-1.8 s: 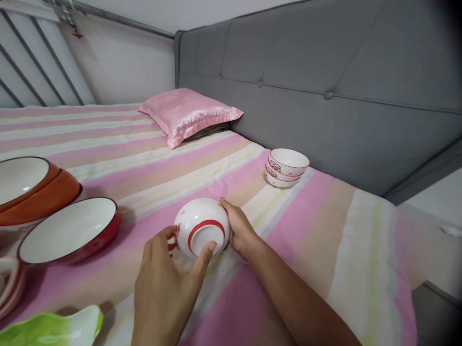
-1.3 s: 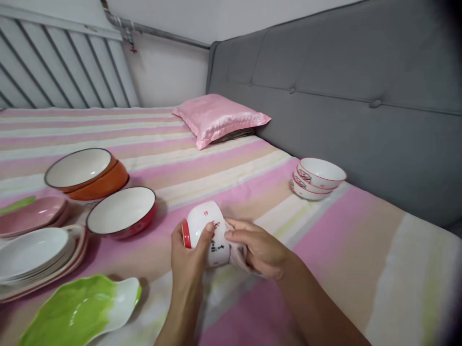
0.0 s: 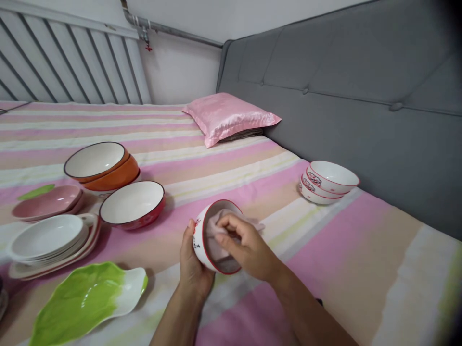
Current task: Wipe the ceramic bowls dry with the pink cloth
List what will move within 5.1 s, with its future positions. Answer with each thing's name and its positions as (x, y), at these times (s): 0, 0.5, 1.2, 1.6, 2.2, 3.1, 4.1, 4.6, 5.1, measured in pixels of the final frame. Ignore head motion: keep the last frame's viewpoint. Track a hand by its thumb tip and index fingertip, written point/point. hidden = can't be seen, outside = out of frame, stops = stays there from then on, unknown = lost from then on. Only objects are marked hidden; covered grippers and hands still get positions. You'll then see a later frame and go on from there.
white ceramic bowl with red rim: (217, 236) (220, 236) (224, 238) (220, 234) (219, 233) (211, 232) (207, 230) stops
pink cloth: (220, 234) (224, 237) (232, 260) (233, 267) (238, 247) (237, 230) (235, 230) (228, 223) (217, 215)
left hand: (197, 218)/(207, 218) (200, 218)/(208, 217) (203, 219)/(209, 222) (199, 217)/(206, 223) (196, 217)/(207, 217) (182, 239)/(196, 218) (175, 241)/(188, 216) (172, 238)/(184, 216) (171, 236)/(187, 214)
right hand: (218, 235)/(215, 234) (224, 244)/(207, 228) (226, 262)/(216, 276) (212, 256)/(200, 241) (244, 271)/(247, 285) (234, 228)/(232, 228) (219, 235)/(227, 240) unknown

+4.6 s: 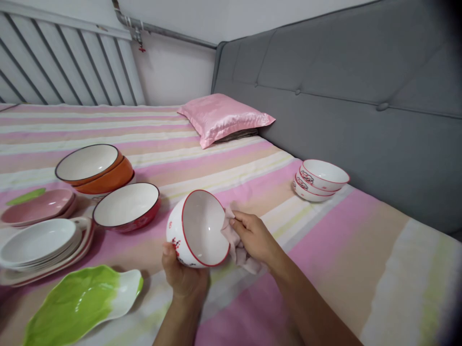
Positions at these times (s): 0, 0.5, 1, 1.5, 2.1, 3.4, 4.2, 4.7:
white ceramic bowl with red rim: (199, 229) (200, 230) (205, 232) (214, 238) (228, 265) (222, 231) (229, 237) (223, 227)
pink cloth: (222, 223) (211, 215) (227, 230) (233, 223) (239, 220) (249, 227) (249, 224) (247, 229)
left hand: (166, 239)/(178, 218) (165, 237)/(181, 215) (170, 242)/(186, 219) (180, 235)/(201, 225) (210, 223)/(227, 229) (212, 242)/(212, 220) (206, 229)/(212, 211) (223, 241)/(207, 212)

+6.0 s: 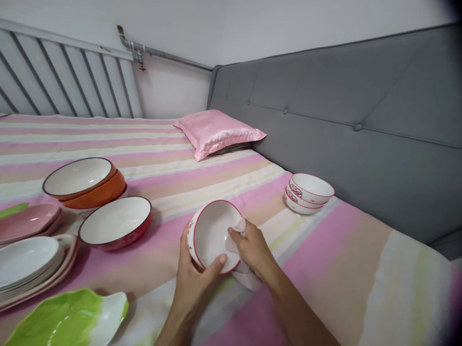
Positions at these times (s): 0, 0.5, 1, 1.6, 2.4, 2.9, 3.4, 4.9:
white ceramic bowl with red rim: (217, 237) (227, 265) (226, 283) (218, 248) (225, 269) (205, 247) (212, 247) (212, 242)
pink cloth: (238, 245) (244, 234) (229, 234) (242, 240) (236, 228) (248, 252) (209, 249) (251, 214)
left hand: (226, 253)/(196, 219) (214, 274)/(215, 229) (194, 246)/(213, 232) (210, 263)/(198, 223) (209, 258)/(214, 232) (193, 249)/(186, 228) (214, 251)/(197, 226) (216, 255)/(183, 225)
right hand: (232, 227)/(232, 231) (237, 231)/(238, 231) (227, 239)/(229, 238) (234, 228)/(234, 227) (229, 231)/(233, 235) (238, 220)/(232, 223) (203, 263)/(192, 228) (262, 210)/(246, 206)

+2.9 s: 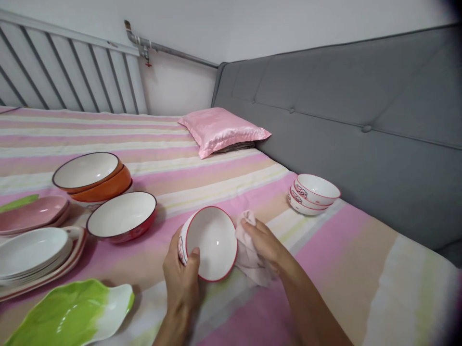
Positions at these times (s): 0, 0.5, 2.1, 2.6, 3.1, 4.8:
white ceramic bowl with red rim: (209, 243) (216, 243) (216, 239) (218, 244) (226, 245) (228, 246)
pink cloth: (251, 250) (214, 245) (256, 213) (225, 246) (234, 251) (244, 239)
left hand: (197, 244)/(190, 224) (218, 247)/(201, 222) (219, 251)/(188, 221) (220, 254)/(215, 226) (221, 258)/(218, 225) (228, 261)/(221, 224)
right hand: (242, 218)/(235, 220) (208, 259)/(198, 224) (268, 208)/(251, 204) (219, 235)/(210, 219) (231, 225)/(221, 215) (237, 216)/(228, 214)

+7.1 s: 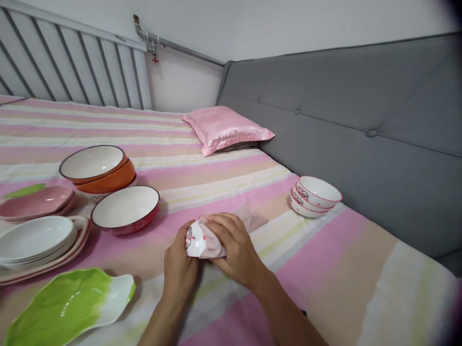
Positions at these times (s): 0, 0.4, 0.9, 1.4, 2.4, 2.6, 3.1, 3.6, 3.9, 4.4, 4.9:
white ceramic bowl with red rim: (209, 239) (215, 236) (217, 233) (223, 240) (237, 234) (231, 237) (222, 250) (222, 249) (219, 250) (214, 247) (221, 250)
pink cloth: (214, 238) (232, 233) (248, 222) (253, 220) (265, 213) (254, 225) (236, 242) (248, 227) (241, 224) (236, 235) (239, 228)
left hand: (198, 242)/(197, 223) (209, 238)/(208, 222) (210, 235)/(206, 222) (216, 234)/(211, 219) (244, 255)/(229, 227) (237, 258)/(209, 212) (217, 270)/(219, 232) (216, 268)/(217, 228) (210, 255)/(211, 228) (203, 246)/(204, 223) (212, 254)/(213, 229)
right hand: (210, 249)/(201, 223) (234, 233)/(219, 214) (239, 223)/(232, 205) (238, 229)/(236, 210) (248, 222)/(245, 207) (248, 224)/(242, 208) (233, 236)/(218, 226) (237, 231)/(227, 218) (234, 229)/(225, 216) (239, 233)/(231, 211) (242, 231)/(227, 215)

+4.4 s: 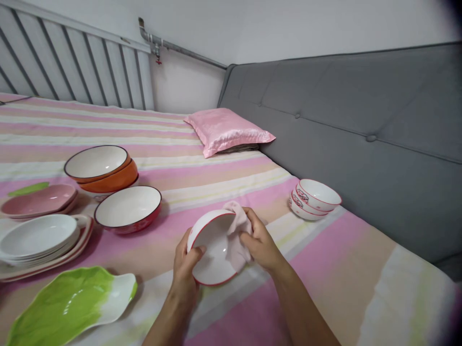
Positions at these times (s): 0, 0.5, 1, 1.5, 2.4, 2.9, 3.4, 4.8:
pink cloth: (238, 235) (241, 229) (238, 238) (231, 248) (228, 238) (234, 231) (238, 237) (230, 238)
left hand: (206, 246)/(207, 223) (214, 254)/(215, 230) (212, 251)/(209, 227) (208, 253)/(199, 229) (229, 262)/(218, 221) (214, 260)/(216, 227) (209, 252)/(208, 222) (229, 258)/(217, 217)
right hand: (241, 234)/(233, 212) (243, 232)/(229, 216) (237, 229)/(228, 226) (222, 233)/(217, 231) (241, 239)/(221, 227) (238, 238)/(220, 229) (237, 229)/(228, 230) (241, 231)/(227, 221)

